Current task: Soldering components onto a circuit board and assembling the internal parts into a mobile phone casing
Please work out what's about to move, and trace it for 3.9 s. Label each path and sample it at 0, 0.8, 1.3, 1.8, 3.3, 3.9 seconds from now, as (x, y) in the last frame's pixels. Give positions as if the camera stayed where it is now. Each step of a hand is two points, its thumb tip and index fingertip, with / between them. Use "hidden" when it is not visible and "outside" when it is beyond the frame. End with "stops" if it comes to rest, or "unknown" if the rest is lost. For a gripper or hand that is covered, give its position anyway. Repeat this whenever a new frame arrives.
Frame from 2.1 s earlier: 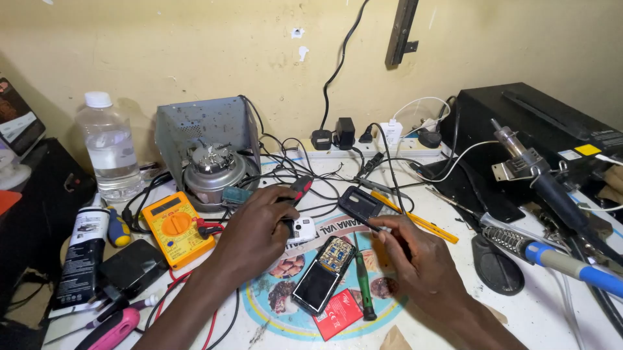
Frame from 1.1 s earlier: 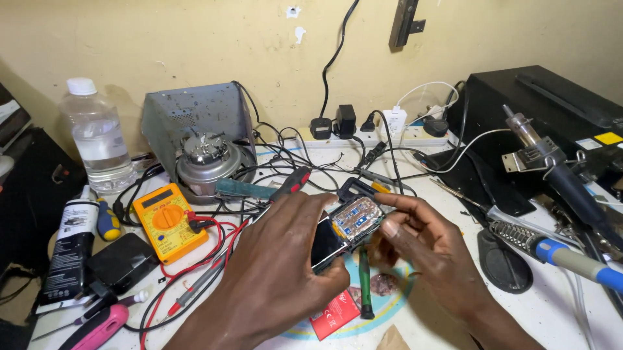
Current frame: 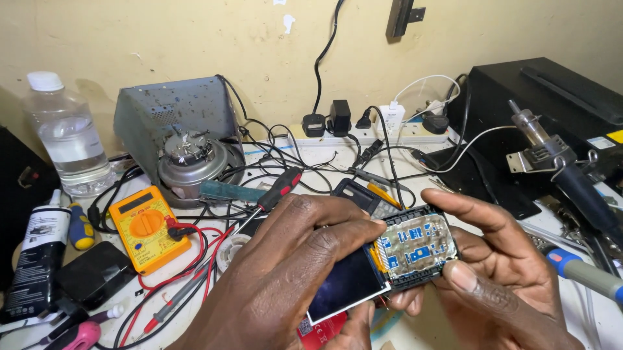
opened phone with exposed circuit board and screen: (382, 264) (359, 247) (363, 250) (367, 253) (366, 260) (368, 265)
left hand: (367, 291)/(381, 227) (368, 274)/(365, 213) (369, 281)/(369, 216) (375, 287)/(373, 220) (374, 292)/(371, 233) (372, 287)/(375, 259)
right hand: (454, 263)/(428, 196) (391, 289)/(407, 186) (388, 287)/(413, 190) (391, 283)/(416, 191) (399, 284)/(406, 212) (397, 276)/(397, 215)

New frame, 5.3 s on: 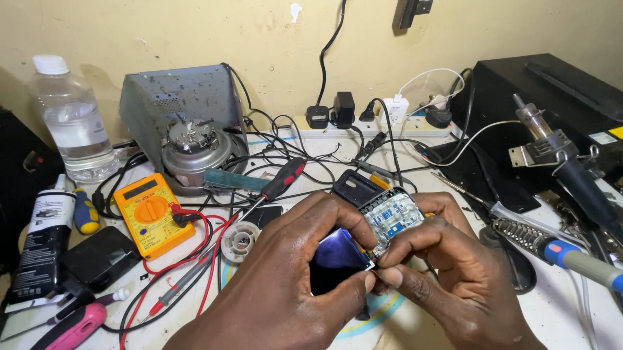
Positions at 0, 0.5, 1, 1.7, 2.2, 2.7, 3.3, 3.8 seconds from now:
opened phone with exposed circuit board and screen: (368, 243) (366, 240) (362, 227) (366, 226) (359, 230) (362, 231) stops
left hand: (366, 276)/(368, 246) (357, 275)/(365, 239) (353, 269)/(359, 214) (367, 257)/(365, 195) (359, 257)/(369, 213) (360, 254)/(370, 213) (364, 260)/(371, 211) (362, 261)/(365, 218)
right hand: (390, 274)/(390, 264) (383, 270)/(382, 262) (386, 251)/(385, 244) (388, 250)/(392, 243) (374, 262)/(390, 250) (382, 263)/(430, 242) (386, 262)/(432, 246) (394, 267)/(429, 244)

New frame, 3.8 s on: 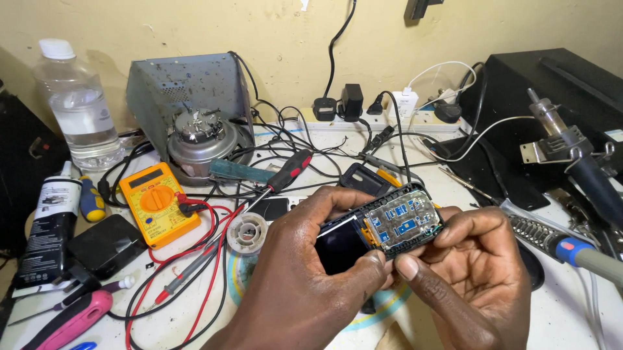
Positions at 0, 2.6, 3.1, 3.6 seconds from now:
opened phone with exposed circuit board and screen: (375, 232) (340, 228) (333, 222) (332, 225)
blue and grey soldering iron: (590, 261) hidden (471, 323) (457, 332)
left hand: (374, 259)/(377, 215) (340, 243)/(342, 212) (331, 239)/(338, 210) (333, 242)/(339, 212)

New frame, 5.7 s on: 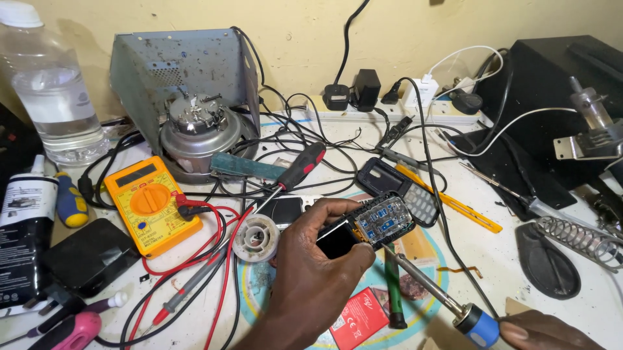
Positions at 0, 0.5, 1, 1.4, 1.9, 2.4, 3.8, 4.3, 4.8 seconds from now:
opened phone with exposed circuit board and screen: (362, 227) (364, 220) (365, 223) (364, 243) (381, 280) stops
blue and grey soldering iron: (486, 332) (523, 314) (540, 302) (584, 298) (613, 283) (588, 292) (604, 328) (564, 332) (616, 320)
teal-backed sandpaper strip: (248, 168) (248, 168) (248, 168) (248, 168) (248, 168) hidden (397, 234) (406, 238) (318, 184)
left hand: (364, 248)/(368, 213) (370, 243)/(364, 204) (364, 251)/(353, 198) (358, 265)/(342, 212) (342, 245)/(337, 199) (213, 196)/(238, 180) (376, 271)/(401, 223) (377, 285)/(401, 231) (287, 199)/(303, 144)
right hand: (503, 328)/(497, 333) outside/(545, 302) (543, 309)/(530, 275) (581, 294)/(561, 265) outside/(592, 252) (613, 277)/(558, 261) (591, 347)/(572, 289) (555, 348)/(540, 292) (604, 325)/(595, 275)

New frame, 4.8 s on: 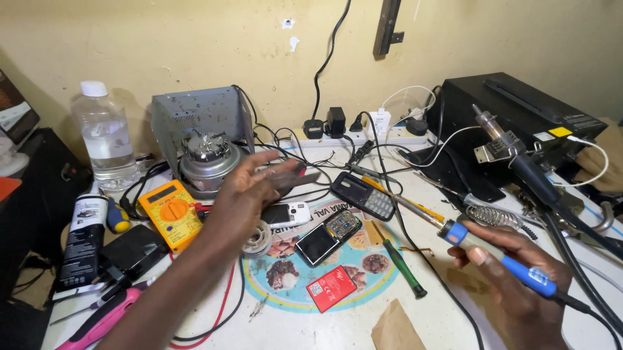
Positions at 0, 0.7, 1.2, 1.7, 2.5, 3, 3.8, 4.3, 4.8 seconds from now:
blue and grey soldering iron: (481, 249) (461, 252) (460, 256) (469, 253) (413, 188) (420, 203) (410, 200) (396, 218) (443, 219)
spool of solder wire: (256, 237) (277, 224) (281, 246) hidden hidden hidden (312, 246) (324, 247) (308, 211)
teal-backed sandpaper strip: (292, 181) (275, 198) stops
left hand: (271, 188)/(281, 156) (290, 228)/(290, 202) (293, 223)/(307, 234) (454, 277)/(439, 262) (418, 302)/(411, 292) unknown
right hand: (472, 252)/(470, 224) (455, 250)/(448, 231) (452, 249)/(445, 235) (459, 247)/(455, 235) (402, 185)/(397, 172) (410, 197)/(404, 184) (403, 209)/(391, 188) (371, 239)/(370, 215) (453, 216)/(430, 208)

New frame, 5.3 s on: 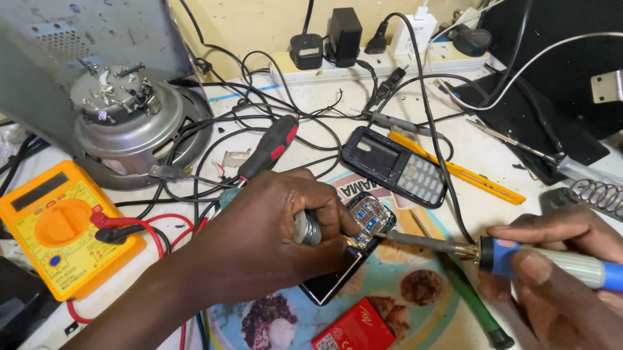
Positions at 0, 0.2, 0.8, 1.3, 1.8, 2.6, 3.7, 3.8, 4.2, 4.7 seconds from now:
opened phone with exposed circuit board and screen: (350, 248) (350, 248) (350, 248) (350, 248) (350, 248) (350, 248) (358, 244) (359, 244) (360, 245) (368, 255)
blue and grey soldering iron: (550, 264) (540, 271) (547, 281) (543, 282) (546, 282) (549, 275) (538, 277) (539, 276) (545, 271) (552, 271)
spool of solder wire: (307, 227) (308, 227) (310, 228) (311, 229) (311, 229) (289, 219) hidden hidden hidden hidden
left hand: (349, 250)/(330, 260) (335, 247)/(332, 255) (346, 245)/(337, 253) (342, 247)/(340, 254) (345, 246)/(339, 255) (321, 211)/(307, 214) (376, 268)/(368, 228) (376, 268)/(370, 227) (381, 267)/(366, 236) (380, 281)/(383, 254)
right hand: (524, 258)/(509, 239) (513, 263)/(511, 247) (510, 277)/(499, 253) (504, 279)/(491, 248) (504, 278)/(487, 245) (509, 274)/(490, 245) (506, 275)/(500, 252) (508, 274)/(492, 247) (515, 269)/(499, 246) (513, 268)/(497, 244)

